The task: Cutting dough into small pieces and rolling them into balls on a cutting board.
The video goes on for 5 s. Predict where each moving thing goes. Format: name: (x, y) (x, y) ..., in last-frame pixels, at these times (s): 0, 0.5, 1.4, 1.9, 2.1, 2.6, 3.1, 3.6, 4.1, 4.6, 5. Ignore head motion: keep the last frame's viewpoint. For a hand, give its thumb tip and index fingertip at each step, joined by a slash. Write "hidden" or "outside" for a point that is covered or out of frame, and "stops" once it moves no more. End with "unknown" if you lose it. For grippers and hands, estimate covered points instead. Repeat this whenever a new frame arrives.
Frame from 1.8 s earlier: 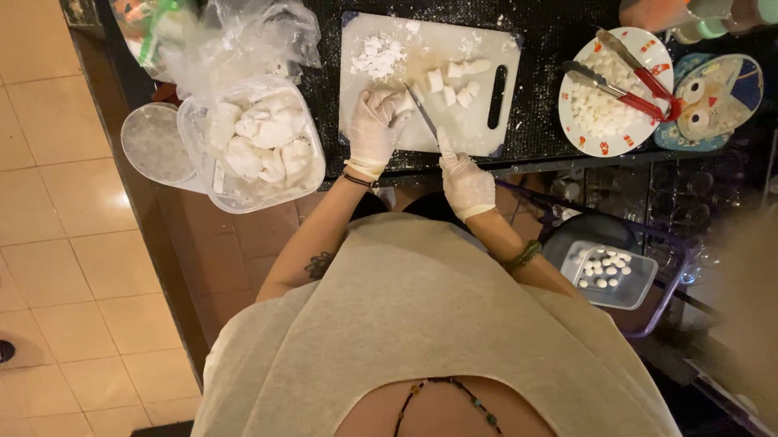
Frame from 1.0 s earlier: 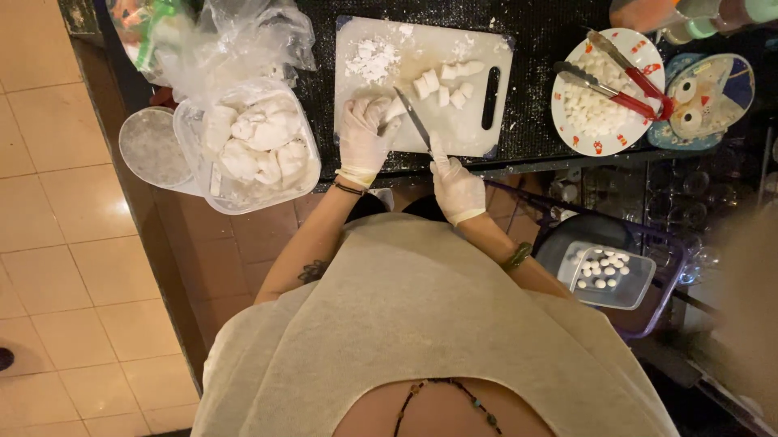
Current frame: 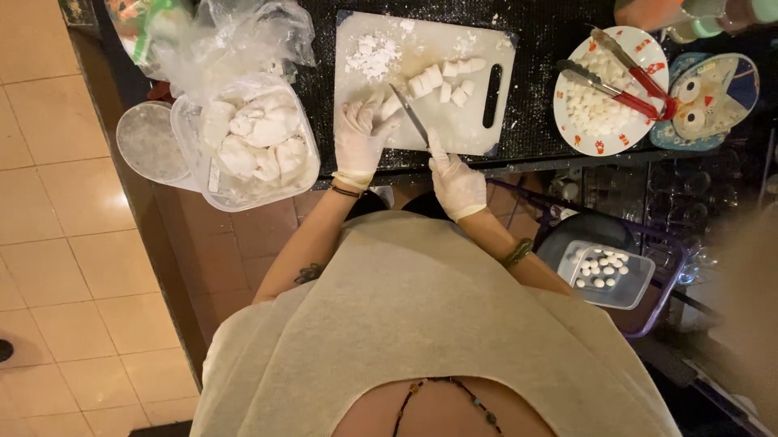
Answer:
black-handled kitchen knife: (421, 129) (412, 123) (419, 128) (403, 130) (403, 126) (400, 134) (400, 137) (411, 43) (440, 46) stops
white dough log: (388, 108) (381, 107) (379, 114) (376, 113) (373, 115) (365, 124) hidden hidden hidden hidden hidden
small white dough piece: hidden hidden hidden hidden hidden hidden (365, 127) (364, 116) (393, 108) (502, 159) (525, 132)
left hand: (399, 123)/(377, 100) (391, 121)/(381, 108) (386, 126)/(374, 108) (385, 126)/(372, 123) (384, 126)/(371, 123) (379, 129)/(365, 125) (371, 127)/(358, 119) (353, 118)/(352, 105) (383, 118)/(386, 104) (485, 152)/(487, 151) (518, 121)/(521, 119)
right hand: (434, 165)/(435, 134) (432, 156)/(424, 122) (428, 160)/(428, 128) (420, 162)/(416, 130) (419, 156)/(413, 124) (416, 164)/(410, 131) (417, 170)/(415, 136) (435, 56)/(419, 33) (429, 106)/(415, 83) (520, 170)/(520, 156) (608, 133)/(618, 131)

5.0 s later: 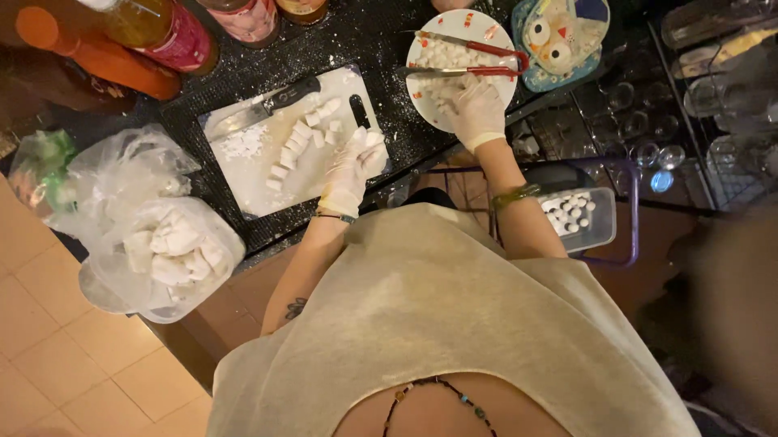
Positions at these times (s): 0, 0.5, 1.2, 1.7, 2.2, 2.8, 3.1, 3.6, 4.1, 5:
small white dough piece: (374, 140) (383, 124) (366, 126) (360, 134) (364, 132) (348, 140) (352, 144) (349, 151) (346, 150) (342, 146)
left hand: (360, 134)/(366, 130) (378, 123)/(380, 117) (365, 131)/(362, 121) (358, 133)/(358, 129) (365, 134)/(370, 125) (353, 142)/(358, 133) (354, 145)/(357, 133) (355, 150)/(360, 131) (348, 151)/(343, 124) (339, 141)/(353, 134)
right hand: (444, 107)/(452, 101) (444, 96)/(449, 91) (460, 79)/(466, 70) (447, 63)/(471, 48) (371, 134)/(369, 125) (362, 143)/(339, 127) (374, 166)/(339, 142) (354, 172)/(336, 149) (348, 171)/(332, 139) (356, 167)/(342, 138)

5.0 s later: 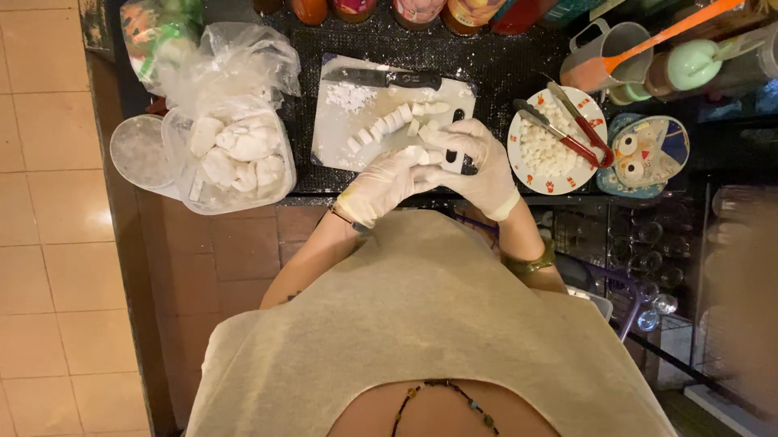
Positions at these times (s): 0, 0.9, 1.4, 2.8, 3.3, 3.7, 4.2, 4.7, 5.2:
small white dough piece: (421, 154) (426, 151) (419, 159) (394, 151) hidden hidden hidden hidden hidden
left hand: (418, 149)/(430, 149) (422, 159)/(431, 142) (418, 159)/(422, 149) (366, 118)/(424, 112) (351, 120)/(386, 76) (406, 145)/(417, 107) (351, 123)/(406, 103) (352, 125)/(424, 106) (346, 124)/(399, 90)
right hand: (426, 179)/(429, 149) (433, 159)/(434, 150) (422, 178)/(424, 157) (400, 176)/(397, 144) (375, 156)/(389, 81) (352, 176)/(337, 123) (369, 146)/(371, 83) (370, 130)/(367, 66) (370, 137)/(366, 93)

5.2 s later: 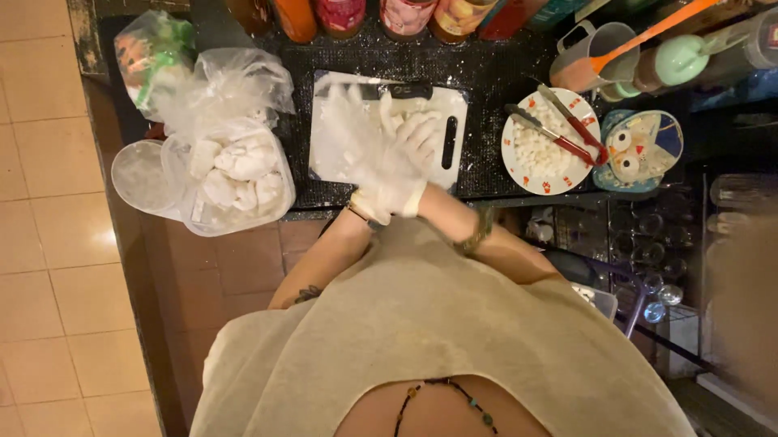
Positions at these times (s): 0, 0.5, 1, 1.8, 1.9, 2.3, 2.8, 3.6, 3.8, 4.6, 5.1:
small white dough piece: hidden hidden hidden hidden hidden (545, 292) (564, 340) hidden hidden hidden hidden
left hand: (340, 133)/(389, 97) (353, 129)/(407, 111) (406, 170)/(421, 138) (483, 175)/(515, 181) (505, 213)/(550, 234) (540, 242)/(549, 256) (535, 224)/(537, 243) (590, 289)/(596, 275) (597, 288)/(602, 282) (555, 266)/(580, 249) (418, 127)/(421, 106)
right hand: (365, 145)/(358, 102) (350, 133)/(344, 84) (357, 182)/(386, 124) (479, 201)/(504, 176) (519, 199)/(541, 183) (591, 288)/(576, 252) (584, 333)/(583, 335) (660, 295)/(605, 240) (636, 302)/(593, 257) (596, 345)/(597, 349) (604, 291)/(605, 286)

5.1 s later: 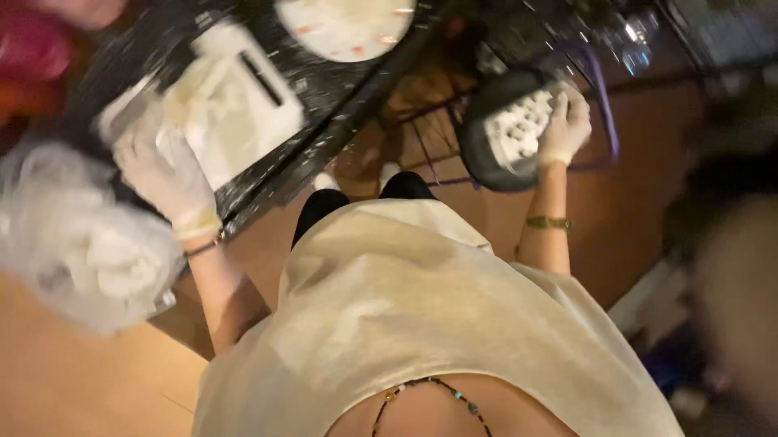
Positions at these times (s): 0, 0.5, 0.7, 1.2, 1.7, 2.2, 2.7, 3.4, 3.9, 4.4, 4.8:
small white dough piece: (206, 173) (206, 173) (211, 169) (218, 165) (243, 147) (257, 143) (237, 154) (241, 160) (252, 187) (261, 174) (243, 191)
left hand: (184, 129)/(162, 107) (234, 170)/(195, 162) (230, 171)/(206, 169) (236, 165)/(218, 157) (247, 143)/(233, 129) (257, 144)/(245, 131) (230, 151)/(245, 133) (255, 162)/(239, 148) (279, 190)/(254, 125) (278, 159)/(276, 146) (257, 179)/(260, 166)
right hand: (555, 93)/(555, 85) (372, 79)/(361, 71) (381, 74)/(371, 66) (410, 28)/(421, 15) (363, 27)/outside (326, 66)/(326, 57) (261, 153)/(250, 144) (255, 198)/(212, 137) (288, 204)/(257, 186) (273, 178)/(257, 169) (267, 199)/(249, 171)

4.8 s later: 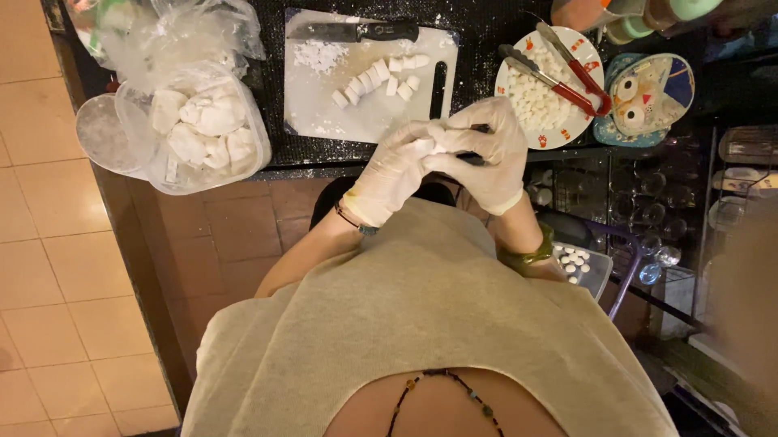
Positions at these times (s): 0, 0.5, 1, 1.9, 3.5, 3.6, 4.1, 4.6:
small white dough piece: (427, 146) (434, 164) (431, 143) hidden hidden hidden hidden hidden
left hand: (425, 144)/(437, 138) (429, 168)/(445, 159) (434, 145)/(449, 125) (415, 99)/(434, 77) (410, 114)/(418, 80) (361, 140)/(422, 70) (362, 92)/(430, 76) (353, 130)/(386, 62)
right hand: (423, 164)/(438, 136) (428, 181)/(437, 150) (427, 160)/(436, 138) (377, 125)/(401, 42) (384, 117)/(365, 66) (346, 139)/(351, 83) (362, 118)/(358, 53) (371, 111)/(404, 68)

